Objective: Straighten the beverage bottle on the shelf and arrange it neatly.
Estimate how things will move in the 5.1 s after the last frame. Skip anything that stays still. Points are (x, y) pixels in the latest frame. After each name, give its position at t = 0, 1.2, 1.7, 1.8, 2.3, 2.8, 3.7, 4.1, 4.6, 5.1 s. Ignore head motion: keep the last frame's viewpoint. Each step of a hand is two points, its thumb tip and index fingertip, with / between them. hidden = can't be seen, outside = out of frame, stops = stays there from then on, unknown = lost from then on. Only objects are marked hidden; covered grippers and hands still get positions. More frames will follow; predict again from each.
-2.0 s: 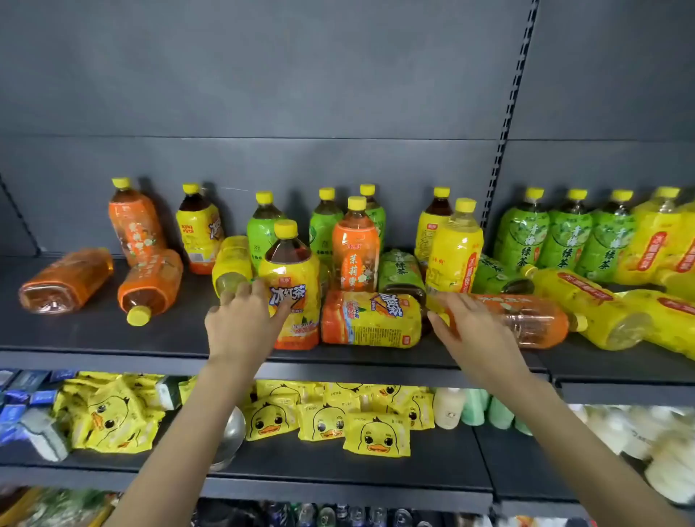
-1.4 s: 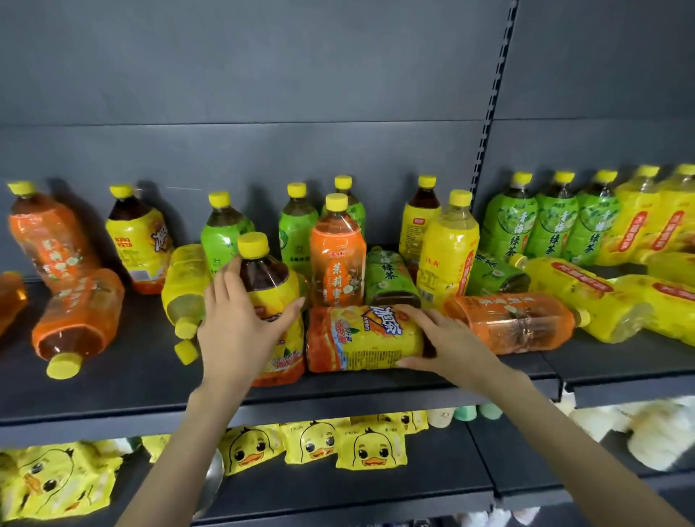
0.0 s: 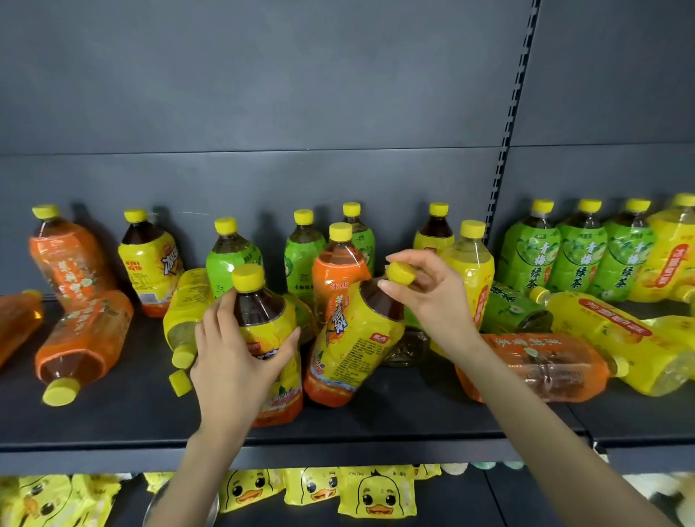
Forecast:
iced black tea bottle with yellow label: (264, 348) (252, 350) (250, 350) (249, 349) (131, 378) (73, 354) (95, 342) (99, 339) (92, 341) (79, 343)
green tea bottle: hidden (175, 366) (175, 366) (175, 366) (211, 345) (231, 345) (234, 312) (265, 301) (256, 301) (257, 300)
left hand: (299, 325)/(234, 292) (279, 360)/(212, 306) (240, 358)/(207, 311) (251, 367)/(210, 313) (141, 407)/(102, 338) (82, 370)/(44, 318) (106, 355)/(58, 312) (111, 353)/(62, 313) (105, 353)/(54, 313) (94, 358)/(40, 315)
right hand: (379, 285)/(388, 260) (343, 338)/(369, 276) (247, 335)/(259, 288) (246, 338)/(257, 289) (221, 340)/(221, 321) (219, 390)/(200, 328) (209, 326)/(230, 273) (250, 292)/(285, 263) (235, 320)/(262, 276) (165, 370)/(179, 325)

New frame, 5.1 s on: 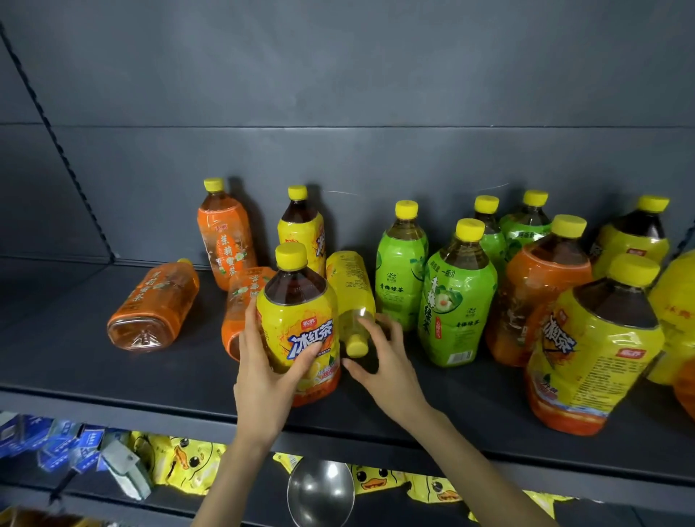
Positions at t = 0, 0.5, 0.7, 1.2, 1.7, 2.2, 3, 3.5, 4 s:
iced black tea bottle with yellow label: (299, 326) (298, 328) (298, 327) (297, 327) (295, 326) (294, 328) (326, 315) (357, 300) (359, 296)
yellow pear drink bottle: (351, 296) (353, 296) (353, 293) (345, 266) (347, 248) (339, 243) (337, 236) stops
left hand: (321, 345)/(257, 293) (319, 347)/(254, 295) (317, 348)/(252, 297) (317, 349)/(253, 296) (316, 350)/(249, 297) (315, 348)/(245, 298) (323, 349)/(293, 295) (272, 383)/(254, 347) (264, 376)/(253, 354)
right hand: (345, 358)/(356, 312) (358, 350)/(356, 329) (362, 335)/(360, 314) (346, 240)/(350, 221) (343, 205)/(351, 184) (345, 213)/(347, 184) (307, 323)/(339, 253) (338, 298)/(377, 242) (340, 297)/(381, 242)

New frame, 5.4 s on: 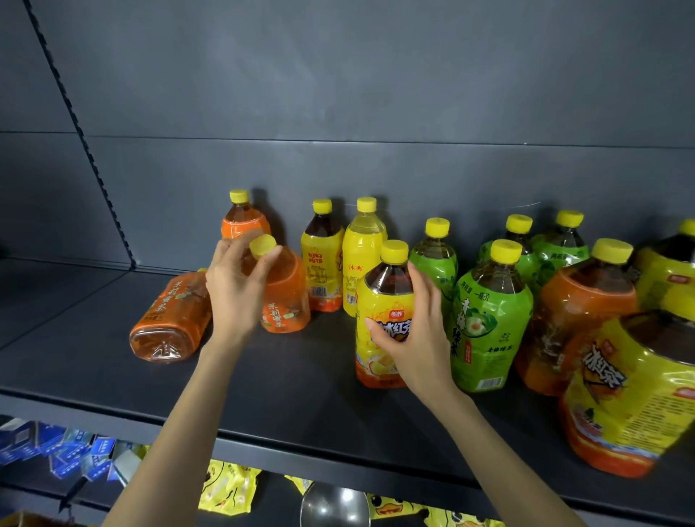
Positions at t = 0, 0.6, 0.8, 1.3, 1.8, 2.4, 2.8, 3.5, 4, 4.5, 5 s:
iced black tea bottle with yellow label: (388, 317) (386, 314) (384, 311) stops
orange jasmine tea bottle: (279, 287) (305, 290) stops
orange jasmine tea bottle: (173, 316) (173, 316) (173, 316) (181, 315) (186, 316) (192, 313) (212, 299) (241, 290) (252, 308) stops
left hand: (276, 247)/(264, 229) (304, 233)/(293, 212) (304, 239)/(290, 213) (201, 286)/(183, 274) (211, 301)/(175, 280) (223, 300)/(182, 267) (242, 300)/(181, 267) (274, 316)/(210, 286) (265, 374)/(248, 346) (476, 489)/(454, 442) outside/(647, 313)
right hand: (367, 317)/(412, 262) (364, 315)/(408, 260) (360, 311)/(404, 258) (359, 308)/(403, 256) (357, 307)/(399, 256) (359, 310)/(403, 256) (359, 310)/(403, 257) (359, 309)/(407, 260) (418, 367)/(426, 340) outside outside

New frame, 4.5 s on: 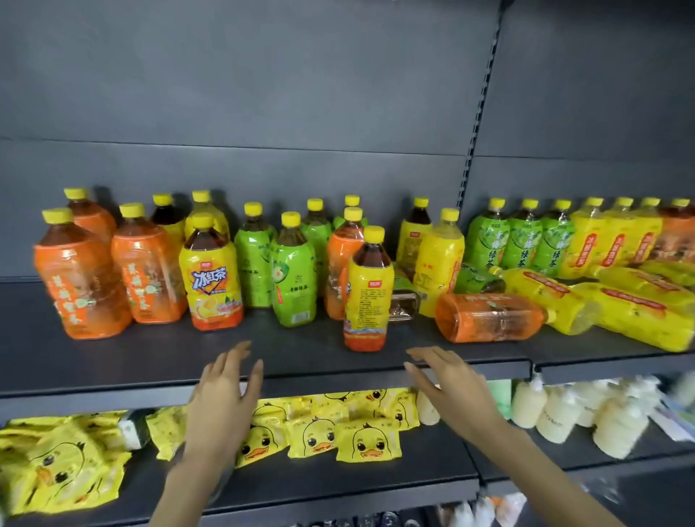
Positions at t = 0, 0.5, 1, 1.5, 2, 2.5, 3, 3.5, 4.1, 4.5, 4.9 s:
iced black tea bottle with yellow label: (369, 292) (371, 291) (344, 292) (342, 292) (341, 292) (342, 291) (342, 289) (343, 288) (347, 288) stops
green tea bottle: (402, 296) (402, 296) (391, 288) (399, 303) (399, 297) (408, 267) (396, 260) (405, 246) stops
orange jasmine tea bottle: (492, 317) (492, 317) (492, 317) (492, 317) (492, 317) (492, 317) (492, 317) (488, 324) (481, 329) (469, 313) (429, 293)
left hand: (258, 363)/(249, 342) (402, 291)/(357, 244) (371, 289)/(337, 242) (369, 291)/(333, 248) (370, 290)/(332, 247) (371, 289)/(333, 246) (370, 287)/(329, 249) (375, 290)/(331, 258) (381, 290)/(337, 259) stops
right hand: (406, 360)/(405, 347) (449, 300)/(451, 285) (378, 277)/(388, 258) (382, 298)/(389, 272) (385, 289)/(396, 262) (384, 287)/(420, 251) (381, 289)/(412, 250) (470, 303)/(476, 285) (497, 301)/(538, 303) (476, 297)/(521, 270) (420, 299)/(447, 242)

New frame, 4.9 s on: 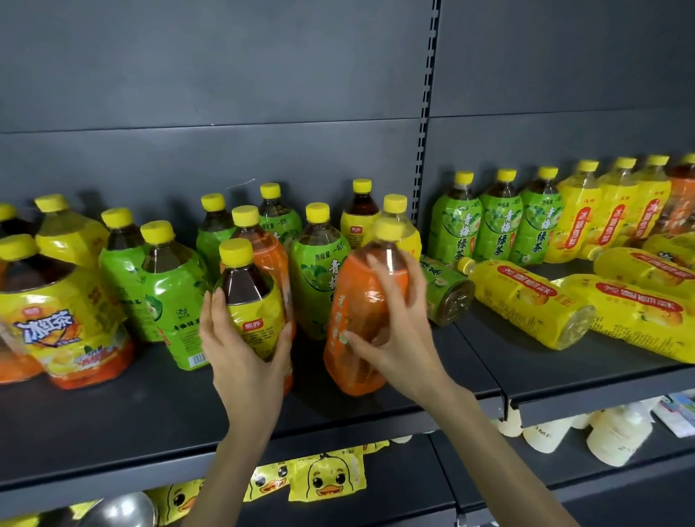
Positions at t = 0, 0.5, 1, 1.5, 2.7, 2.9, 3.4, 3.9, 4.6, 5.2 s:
iced black tea bottle with yellow label: (252, 318) (245, 322) (238, 330) stops
orange jasmine tea bottle: (368, 312) (312, 311) (319, 305) (334, 305) (331, 305) (332, 304) (326, 306) (326, 313) stops
green tea bottle: (443, 290) (443, 290) (443, 290) (437, 288) (480, 271) (456, 264) (429, 245) stops
yellow pear drink bottle: (527, 301) (527, 301) (527, 301) (527, 301) (527, 301) (527, 301) (527, 301) (514, 300) (505, 305) (507, 269)
left hand: (289, 324)/(218, 288) (277, 325)/(204, 284) (351, 307)/(293, 261) (364, 305)/(301, 261) (363, 304)/(302, 265) (365, 303)/(303, 265) (359, 315)/(300, 270) (434, 282)/(404, 229) (419, 261)/(379, 218) (420, 260)/(379, 221)
right hand: (340, 336)/(364, 257) (291, 342)/(310, 262) (429, 305)/(421, 286) (409, 284)/(413, 250) (447, 311)/(506, 260) (432, 302)/(482, 253) (428, 288)/(447, 246) (541, 288)/(526, 277) (498, 299)/(490, 255) (508, 273)/(536, 225)

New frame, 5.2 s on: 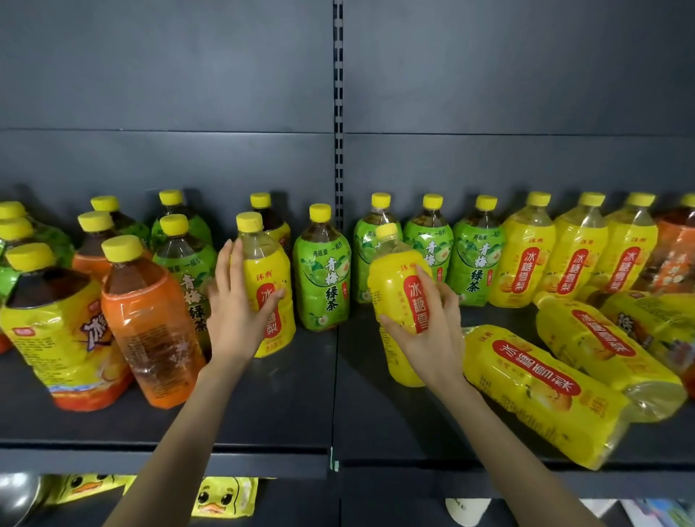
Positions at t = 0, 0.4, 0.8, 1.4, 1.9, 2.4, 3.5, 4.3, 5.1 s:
yellow pear drink bottle: (404, 308) (420, 314) (418, 315) (395, 310) (371, 303) stops
yellow pear drink bottle: (540, 391) (540, 391) (540, 391) (520, 384) (503, 360) (488, 338) (512, 329) stops
yellow pear drink bottle: (606, 353) (606, 353) (606, 353) (606, 353) (606, 353) (606, 353) (593, 353) (596, 335) (644, 348)
left hand: (285, 286)/(237, 239) (283, 286)/(239, 240) (425, 314)/(381, 246) (419, 320)/(367, 255) (439, 345)/(434, 312) (515, 330)/(462, 271) (540, 322)/(470, 257) (537, 321)/(467, 258) (682, 367)/(627, 281)
right hand: (379, 314)/(420, 263) (389, 336)/(454, 291) (388, 347)/(455, 295) (480, 376)/(494, 319) (466, 353)/(513, 296) (460, 346)/(532, 301) (565, 341)/(598, 305) (586, 341)/(641, 291) (632, 389)/outside

